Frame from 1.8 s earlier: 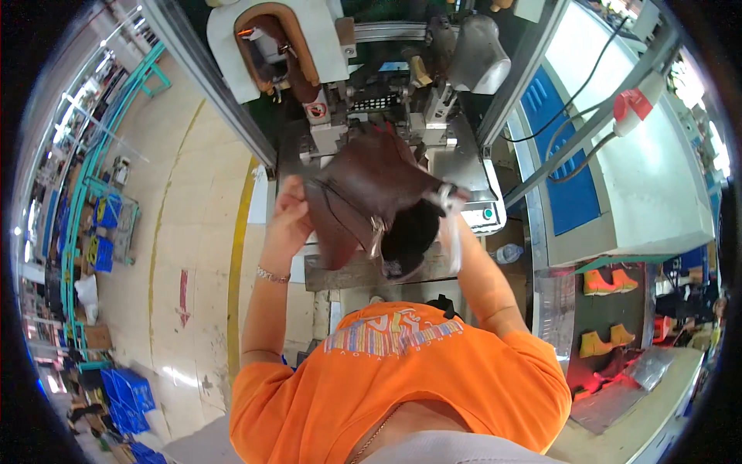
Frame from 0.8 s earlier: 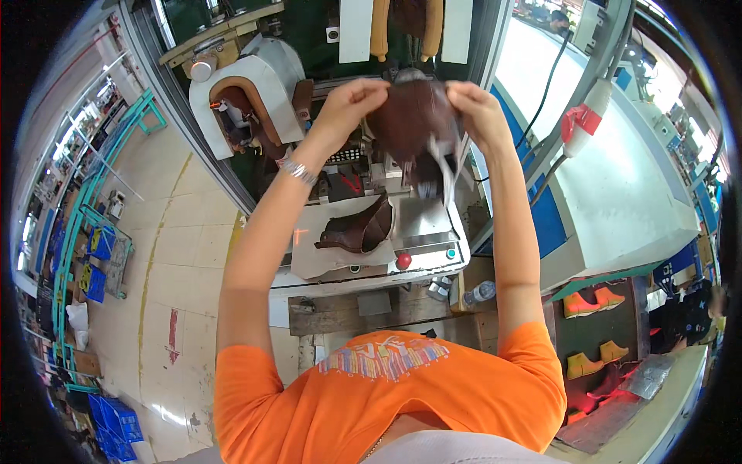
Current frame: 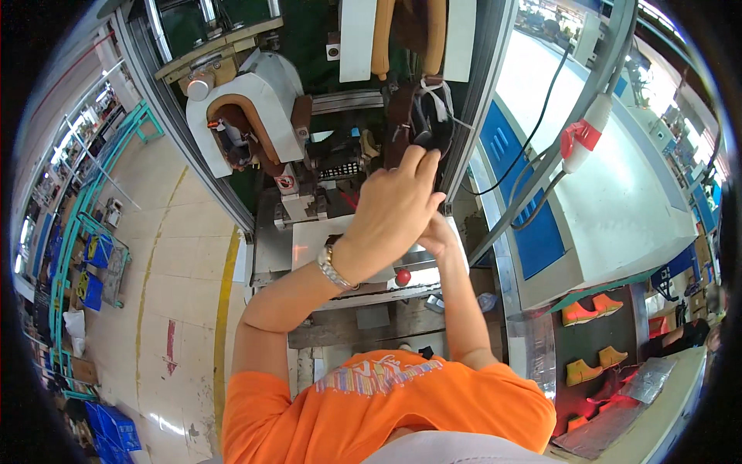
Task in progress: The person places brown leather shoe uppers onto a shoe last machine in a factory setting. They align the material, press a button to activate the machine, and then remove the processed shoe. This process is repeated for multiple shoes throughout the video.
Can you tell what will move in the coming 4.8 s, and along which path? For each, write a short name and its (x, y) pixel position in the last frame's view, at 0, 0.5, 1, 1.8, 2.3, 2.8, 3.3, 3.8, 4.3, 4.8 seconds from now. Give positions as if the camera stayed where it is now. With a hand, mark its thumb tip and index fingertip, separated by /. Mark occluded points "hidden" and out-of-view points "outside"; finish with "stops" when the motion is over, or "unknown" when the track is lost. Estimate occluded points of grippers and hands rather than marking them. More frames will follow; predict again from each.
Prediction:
left hand: (439, 195)/(434, 156) (425, 218)/(426, 184) (410, 220)/(422, 185) (417, 224)/(423, 192) (416, 228)/(424, 193) (416, 223)/(423, 186) (421, 233)/(431, 204) (439, 160)/(453, 176) (436, 150)/(444, 169) (429, 194)/(441, 212)
right hand: (430, 197)/(411, 191) (406, 181)/(399, 175) (403, 171)/(397, 166) (406, 159)/(400, 155) (407, 160)/(403, 155) (403, 160)/(400, 154) (396, 180)/(395, 173) (453, 249)/(470, 245) (453, 266)/(474, 261) (456, 267)/(474, 263)

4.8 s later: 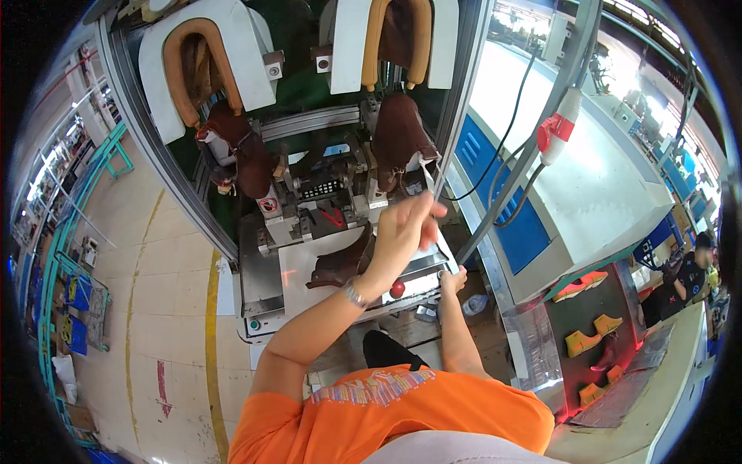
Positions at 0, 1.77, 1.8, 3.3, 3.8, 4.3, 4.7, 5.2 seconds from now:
brown leather boot upper: (241, 153) (231, 166) (228, 164) (581, 312) (580, 302) stops
brown leather boot upper: (606, 354) (606, 354) (606, 354) (606, 354) (606, 354) (606, 354) (605, 355) (592, 344)
left hand: (428, 198)/(439, 215) (266, 306)/(278, 309) (264, 306)/(277, 310) (502, 337)/(502, 324) (431, 298)/(431, 291) (448, 302)/(448, 294) (422, 329)/(423, 322) (520, 354)/(523, 357)
right hand: (445, 272)/(462, 266) (243, 147)/(238, 129) (230, 145)/(225, 127) (586, 315)/(584, 315) (525, 332)/(529, 333) (545, 365)/(549, 369) (590, 367)/(592, 367) (585, 371)/(586, 362)

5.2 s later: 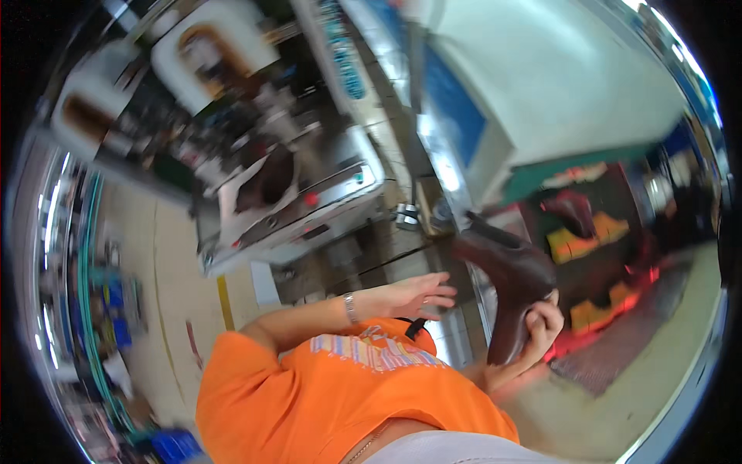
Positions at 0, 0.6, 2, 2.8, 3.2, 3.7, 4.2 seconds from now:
brown leather boot upper: (267, 182) (267, 182) (147, 179) (144, 137) (128, 152) (132, 138) (124, 152)
brown leather boot upper: (512, 276) (294, 166) (256, 172) stops
left hand: (429, 273)/(447, 276) (270, 251)/(275, 242) (117, 177)/(123, 166) (126, 125)/(126, 119) (118, 165)/(114, 161) (138, 179)/(130, 164) (144, 178)/(128, 162)
right hand: (528, 312)/(531, 298) (328, 190)/(322, 175) (137, 140)/(137, 141) (147, 95)/(149, 88) (182, 130)/(190, 123) (194, 139)/(189, 141) (192, 137)/(181, 139)

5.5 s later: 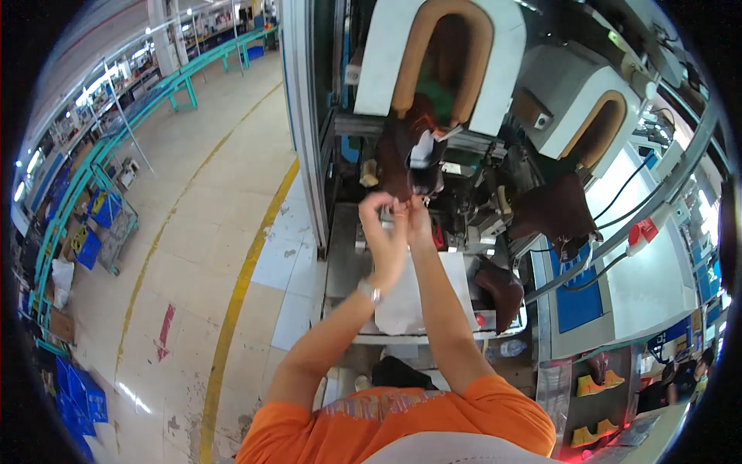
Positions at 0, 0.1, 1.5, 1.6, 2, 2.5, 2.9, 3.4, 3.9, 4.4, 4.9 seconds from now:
brown leather boot upper: (554, 212) (554, 212) (554, 212) (554, 212) (554, 212) (559, 213) (519, 356) (561, 397) (611, 362) (620, 336) (620, 336)
left hand: (404, 208)/(385, 198) (412, 218)/(401, 201) (375, 241)/(376, 213) (330, 272)/(319, 248) (324, 319)/(305, 306) (365, 305)/(358, 282) (536, 368)/(533, 339) (567, 387)/(564, 387) (519, 371)/(514, 365) (478, 392)/(474, 387) (465, 394)/(467, 386)
right hand: (415, 193)/(409, 190) (404, 192)/(396, 190) (411, 214)/(406, 210) (440, 246)/(439, 240) (598, 273)/(600, 269) (596, 227)/(598, 215) (570, 328)/(579, 313) (576, 408)/(576, 403) (625, 363)/(624, 367) (581, 396)/(586, 400) (594, 395)/(598, 396)

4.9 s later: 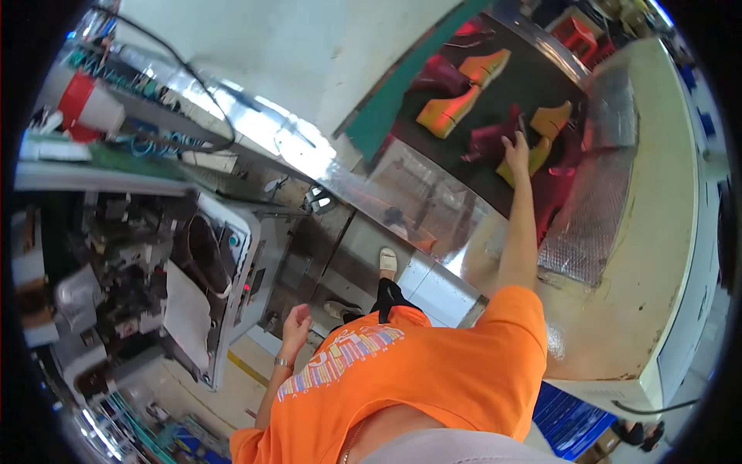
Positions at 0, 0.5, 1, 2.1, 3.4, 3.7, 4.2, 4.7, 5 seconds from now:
brown leather boot upper: (206, 255) (206, 255) (209, 230) (136, 363) (83, 288) (84, 265) (83, 268) (83, 267) (80, 276)
brown leather boot upper: (493, 139) (248, 295) (169, 321) stops
left hand: (310, 317)/(306, 305) (302, 324)/(295, 312) (251, 353)/(244, 342) (119, 356)/(118, 336) (127, 300)/(127, 291) (121, 267)/(132, 249) (125, 249)/(131, 252) (125, 246)/(125, 244) (132, 243)/(131, 244)
right hand: (506, 138)/(516, 132) (277, 247)/(289, 245) (196, 206)/(209, 199) (121, 302)/(125, 294) (133, 238)/(129, 243) (129, 231)/(125, 236) (135, 214)/(128, 222) (144, 209)/(136, 215) (140, 216)/(135, 221)

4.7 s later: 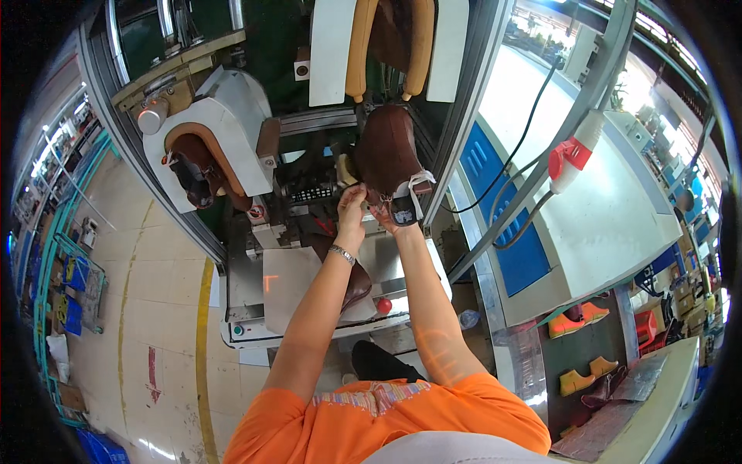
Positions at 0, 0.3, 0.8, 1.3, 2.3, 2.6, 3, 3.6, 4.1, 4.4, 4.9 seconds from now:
brown leather boot upper: (203, 174) (203, 174) (203, 174) (203, 174) (203, 174) (203, 174) (203, 174) (211, 177) (305, 268) (446, 309) (498, 352)
left hand: (361, 188)/(362, 187) (364, 195)/(363, 194) (364, 190)/(361, 188) (340, 221)/(341, 217) (277, 277)/(284, 277) (278, 282)/(285, 284) (259, 296)/(269, 295) (241, 339)/(252, 335) (248, 325)/(255, 284) (433, 316)/(433, 294) (508, 363)/(509, 349)
right hand: (393, 193)/(383, 186) (391, 193)/(382, 189) (386, 190)/(383, 190) (422, 242)/(430, 233) (444, 284)/(451, 284) (446, 287)/(452, 287) (441, 283)/(449, 279) (192, 148)/(183, 133) (333, 181)/(318, 169) (517, 268)/(515, 251) (505, 365)/(496, 352)

